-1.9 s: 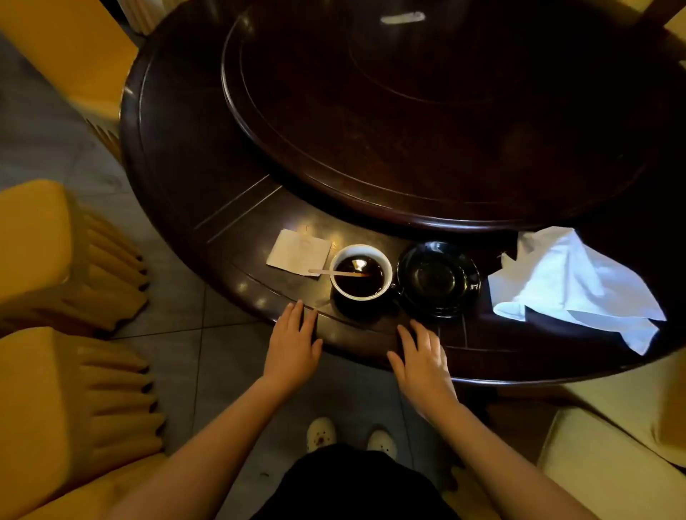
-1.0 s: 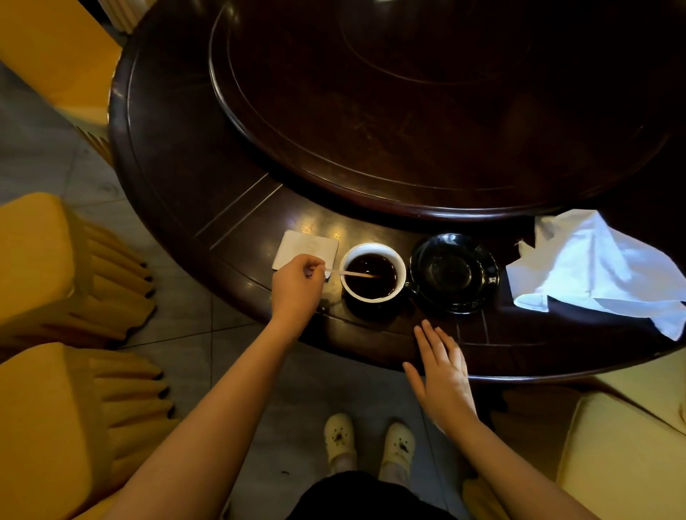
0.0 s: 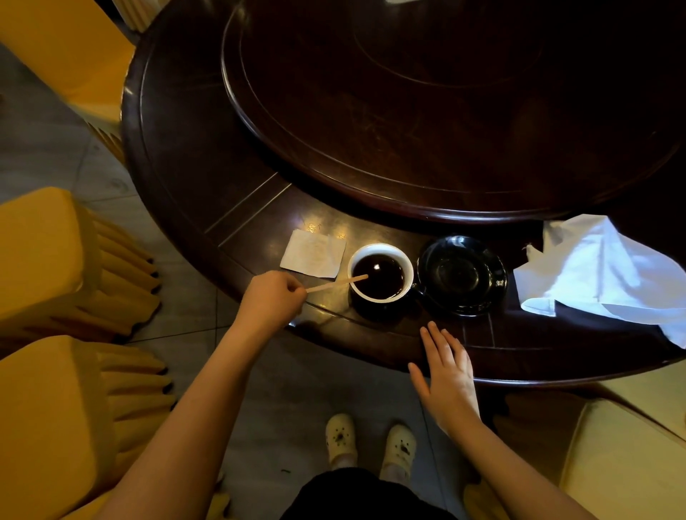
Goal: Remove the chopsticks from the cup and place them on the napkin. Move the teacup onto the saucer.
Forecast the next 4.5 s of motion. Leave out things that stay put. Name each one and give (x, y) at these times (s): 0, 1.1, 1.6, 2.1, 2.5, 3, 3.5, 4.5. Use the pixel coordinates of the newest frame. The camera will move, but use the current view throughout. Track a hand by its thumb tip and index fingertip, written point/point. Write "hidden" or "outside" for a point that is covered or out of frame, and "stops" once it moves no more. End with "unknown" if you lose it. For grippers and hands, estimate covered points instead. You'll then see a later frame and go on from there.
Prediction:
wooden chopstick: (332, 285) (308, 275) (309, 271) (308, 279) stops
black teacup with white interior: (381, 276) (381, 276) (381, 276) (381, 276) (380, 275) (381, 274) (386, 272) (494, 258)
left hand: (299, 285)/(306, 290) (307, 300)/(304, 300) (318, 305)/(318, 295) (354, 319)/(335, 291) (354, 320)/(334, 291) (353, 319)/(333, 291) (354, 319)/(332, 292) (422, 282)/(427, 286)
right hand: (412, 351)/(426, 336) (412, 351)/(425, 335) (411, 360)/(426, 333) (422, 313)/(429, 286) (412, 289)/(411, 279) (408, 290)/(410, 279) (412, 288)/(411, 290) (507, 276)/(501, 278)

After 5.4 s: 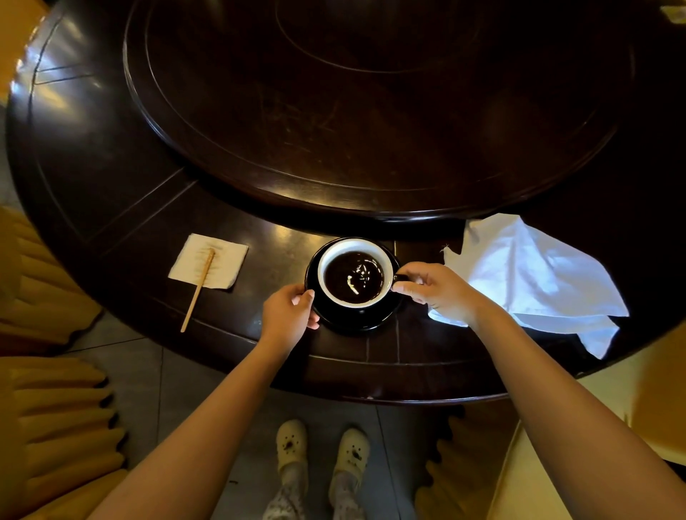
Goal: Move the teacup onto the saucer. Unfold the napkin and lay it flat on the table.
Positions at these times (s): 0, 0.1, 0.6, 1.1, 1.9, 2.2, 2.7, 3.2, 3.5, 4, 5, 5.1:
white cloth napkin: (531, 279) (531, 279) (531, 279) (531, 279) (524, 297) (524, 322) (550, 285) (529, 276) (530, 327) (556, 334) (537, 266) (514, 251)
left hand: (308, 290)/(315, 295) (308, 290)/(315, 293) (301, 301)/(307, 301) (339, 353)/(308, 330) (392, 360)/(376, 353) (527, 300)/(510, 272) outside (655, 93)/(616, 115) (635, 196)/(605, 212) outside (458, 111)/(465, 131) (439, 107)/(444, 122)
right hand: (395, 284)/(389, 284) (394, 283)/(388, 284) (392, 287)/(391, 277) (439, 288)/(445, 261) (512, 288)/(504, 279) (536, 266)/(519, 262) outside outside outside outside (612, 129)/(596, 129) (574, 127)/(568, 120)

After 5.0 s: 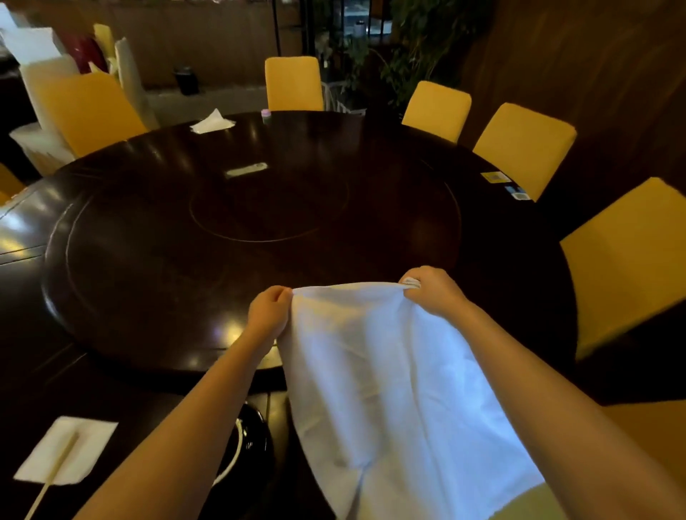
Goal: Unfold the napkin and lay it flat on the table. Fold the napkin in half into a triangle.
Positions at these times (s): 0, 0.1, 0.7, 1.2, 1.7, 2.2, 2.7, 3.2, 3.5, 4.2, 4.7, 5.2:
white cloth napkin: (399, 402) (381, 383) (373, 342) (379, 358) (375, 356) (377, 355) (377, 354) (377, 356) (382, 356) (376, 359) (363, 356) (329, 344)
left hand: (287, 290)/(298, 302) (281, 283)/(291, 291) (318, 301)/(308, 288) (301, 306)/(284, 291) (354, 413)/(337, 389) (345, 436)/(323, 419) (365, 457)/(348, 425) (368, 457)/(347, 423) (382, 441)/(359, 413) (436, 461)/(423, 431) (409, 352)/(412, 358) (285, 300)/(290, 301)
right hand: (408, 290)/(401, 288) (389, 285)/(389, 279) (329, 291)/(325, 271) (412, 276)/(419, 261) (384, 400)/(380, 374) (439, 381)/(443, 359) (460, 432)/(450, 395) (533, 437)/(506, 402) (528, 419)/(523, 421) (514, 393)/(519, 401) (411, 342)/(405, 342) (285, 282)/(284, 284)

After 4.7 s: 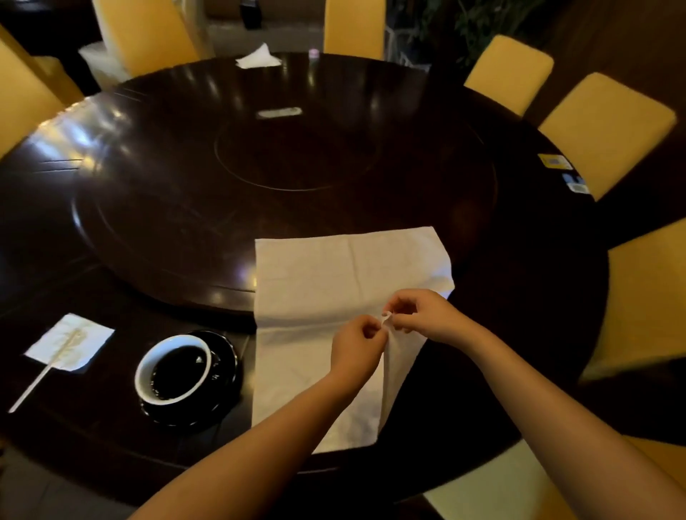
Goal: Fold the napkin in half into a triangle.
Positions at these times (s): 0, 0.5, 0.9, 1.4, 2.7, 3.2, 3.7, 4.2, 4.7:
white cloth napkin: (338, 322) (309, 302) (310, 295) (311, 295) (343, 320) (382, 336) (398, 346) (400, 358) (403, 362)
left hand: (385, 328)/(386, 334) (273, 250)/(279, 251) (255, 249)/(260, 246) (255, 246)/(250, 241) (333, 249)/(334, 250) (364, 254)/(362, 254) (382, 422)/(379, 402) (339, 430)/(341, 421) (382, 410)/(375, 377)
right hand: (390, 318)/(384, 317) (277, 232)/(277, 234) (262, 237)/(264, 241) (259, 240)/(262, 241) (471, 342)/(473, 341) (538, 372)/(548, 386) (556, 365)/(557, 370) (554, 382)/(558, 382) (383, 394)/(386, 363)

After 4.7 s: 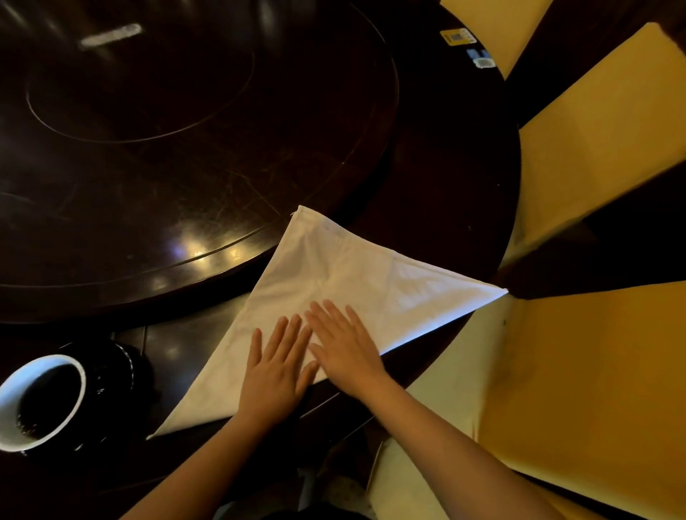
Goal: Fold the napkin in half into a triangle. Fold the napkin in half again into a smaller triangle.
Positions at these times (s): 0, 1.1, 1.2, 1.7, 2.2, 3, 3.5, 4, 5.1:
white cloth napkin: (327, 302) (334, 306) (333, 307) (331, 306) (324, 304) (336, 305) (335, 305) (333, 302) (361, 284)
left hand: (313, 357)/(302, 325) (296, 279)/(290, 257) (295, 238)/(290, 215) (305, 208)/(310, 205) (300, 206)/(305, 200) (261, 371)/(246, 341) (216, 402)/(209, 386) (188, 430)/(193, 401) (307, 208)/(301, 200)
right hand: (311, 342)/(310, 308) (394, 256)/(399, 256) (395, 257)/(399, 258) (398, 255)/(402, 256) (405, 254)/(411, 253) (316, 328)/(314, 295) (333, 313)/(333, 281) (352, 319)/(357, 280) (345, 359)/(352, 364)

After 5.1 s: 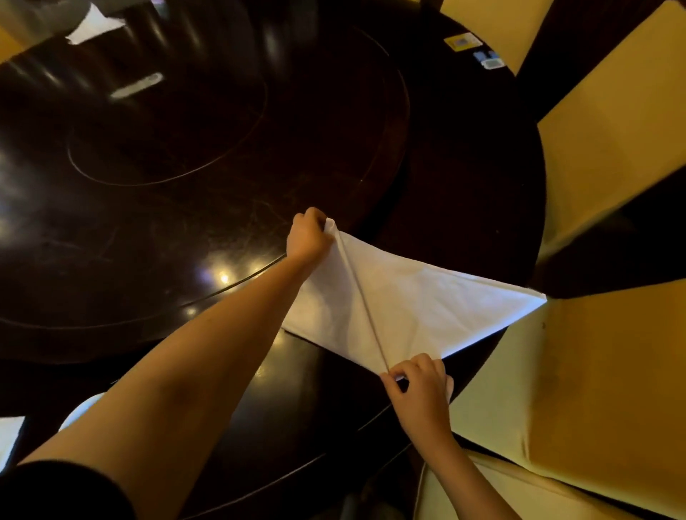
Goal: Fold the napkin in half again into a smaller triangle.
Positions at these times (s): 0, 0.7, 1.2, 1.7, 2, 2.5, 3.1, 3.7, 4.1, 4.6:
white cloth napkin: (391, 300) (405, 322) (410, 335) (415, 326) (412, 330) stops
left hand: (331, 229)/(324, 222) (318, 296)/(314, 294) (320, 363)/(311, 344) (367, 369)/(357, 341) (365, 370)/(358, 336) (382, 374)/(376, 337) (401, 387)/(402, 355) (403, 397)/(402, 361) stops
right hand: (383, 378)/(391, 384) (459, 371)/(466, 375) (492, 340)/(500, 326) (385, 384)/(389, 352) (458, 348)/(464, 319) (450, 384)/(461, 397) (415, 450)/(412, 451) (424, 353)/(426, 325) (486, 303)/(498, 284) (447, 263)/(459, 269)

